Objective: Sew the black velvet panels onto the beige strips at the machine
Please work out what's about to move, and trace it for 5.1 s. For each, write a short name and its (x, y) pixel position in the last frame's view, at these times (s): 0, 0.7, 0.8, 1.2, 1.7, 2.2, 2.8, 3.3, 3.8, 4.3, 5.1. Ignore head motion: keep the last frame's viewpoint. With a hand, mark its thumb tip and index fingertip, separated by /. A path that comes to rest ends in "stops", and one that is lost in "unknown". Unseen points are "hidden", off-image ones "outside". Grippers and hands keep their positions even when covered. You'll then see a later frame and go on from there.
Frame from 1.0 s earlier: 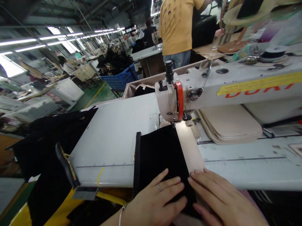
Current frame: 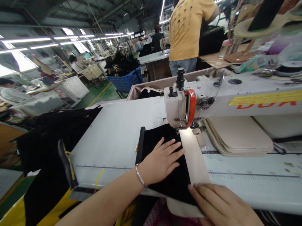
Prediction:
black velvet panel with zipper: (166, 160) (161, 145) (161, 142) (160, 130) (159, 120) (157, 113) (157, 114) (154, 108) (151, 97) hidden hidden
beige strip: (195, 163) (190, 146) (190, 143) (188, 137) (185, 133) (182, 131) (183, 131) (168, 121) (165, 99) hidden hidden
beige strip: (238, 133) (238, 133) (238, 133) (238, 133) (238, 133) (238, 133) (238, 133) (238, 133) (238, 133) (240, 132) (258, 190)
left hand: (179, 164)/(186, 151) (177, 183)/(185, 180) (176, 179)/(184, 176) (174, 160)/(181, 159) (170, 144)/(178, 142) (169, 133)/(177, 133) (170, 135)/(177, 135) (161, 128)/(166, 126) (157, 119)/(157, 115) (156, 143)/(160, 134) (168, 162)/(175, 146)
right hand: (203, 210)/(191, 189) (197, 186)/(187, 174) (196, 183)/(186, 170) (191, 165)/(182, 155) (186, 149)/(180, 141) (184, 146)/(179, 136) (185, 147)/(179, 137) (186, 146)/(182, 134) (185, 146)/(180, 136) (219, 150)/(226, 129) outside/(226, 225)

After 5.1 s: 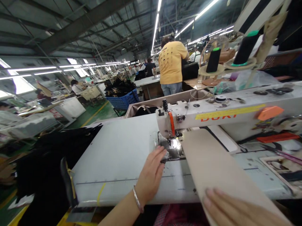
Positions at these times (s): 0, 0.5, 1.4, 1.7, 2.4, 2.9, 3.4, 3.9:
beige strip: (218, 173) (183, 185) (177, 178) (178, 178) (179, 177) (179, 177) (189, 182) (189, 181)
black velvet panel with zipper: (51, 191) (51, 191) (51, 191) (39, 205) (137, 157) (148, 178) (161, 189) (164, 186)
left hand: (162, 166)/(167, 152) (174, 166)/(178, 155) (174, 163)/(177, 154) (92, 166)/(86, 157) (107, 181)/(120, 180) (146, 144)/(144, 143) (168, 148)/(168, 149) (166, 144)/(167, 146)
right hand: outside/(207, 207) (209, 207)/(203, 179) unknown

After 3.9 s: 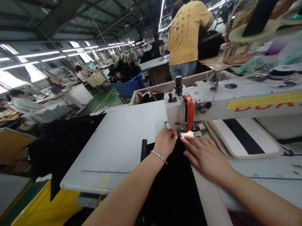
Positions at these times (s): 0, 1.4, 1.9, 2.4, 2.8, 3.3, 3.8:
beige strip: (207, 188) (200, 173) (201, 176) (195, 160) (194, 153) (190, 141) (187, 136)
black velvet panel with zipper: (172, 185) (167, 175) (168, 180) (163, 153) (164, 144) (161, 131) (158, 121)
left hand: (175, 136)/(176, 139) outside/(190, 219) (187, 179)/(189, 157) (184, 187)/(190, 176) (183, 184)/(190, 180) (179, 161)/(185, 159) (176, 144)/(181, 144)
right hand: (186, 154)/(182, 140) outside/(198, 204) unknown

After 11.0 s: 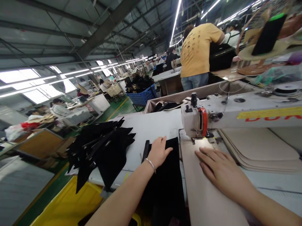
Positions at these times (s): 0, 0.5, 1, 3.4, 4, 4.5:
beige strip with black stripe: (205, 185) (205, 185) (220, 190) (208, 160) (206, 152) (201, 142)
black velvet panel with zipper: (163, 179) (174, 178) (189, 177) (182, 151) (181, 141) (178, 132)

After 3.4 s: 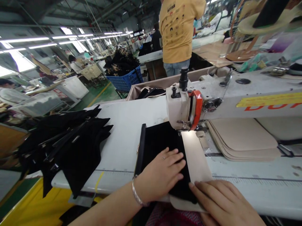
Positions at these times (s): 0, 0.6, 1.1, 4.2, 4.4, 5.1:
beige strip with black stripe: (196, 162) (194, 151) (189, 138) (154, 81) stops
black velvet panel with zipper: (163, 157) (162, 142) (159, 127) (146, 91) stops
beige strip: (243, 134) (243, 134) (243, 134) (257, 136) (248, 141) (259, 132)
left hand: (183, 179)/(188, 166) (182, 187)/(188, 183) (178, 159)/(184, 157) (162, 148)/(168, 139) (176, 157)/(183, 146) (242, 163)/(239, 144)

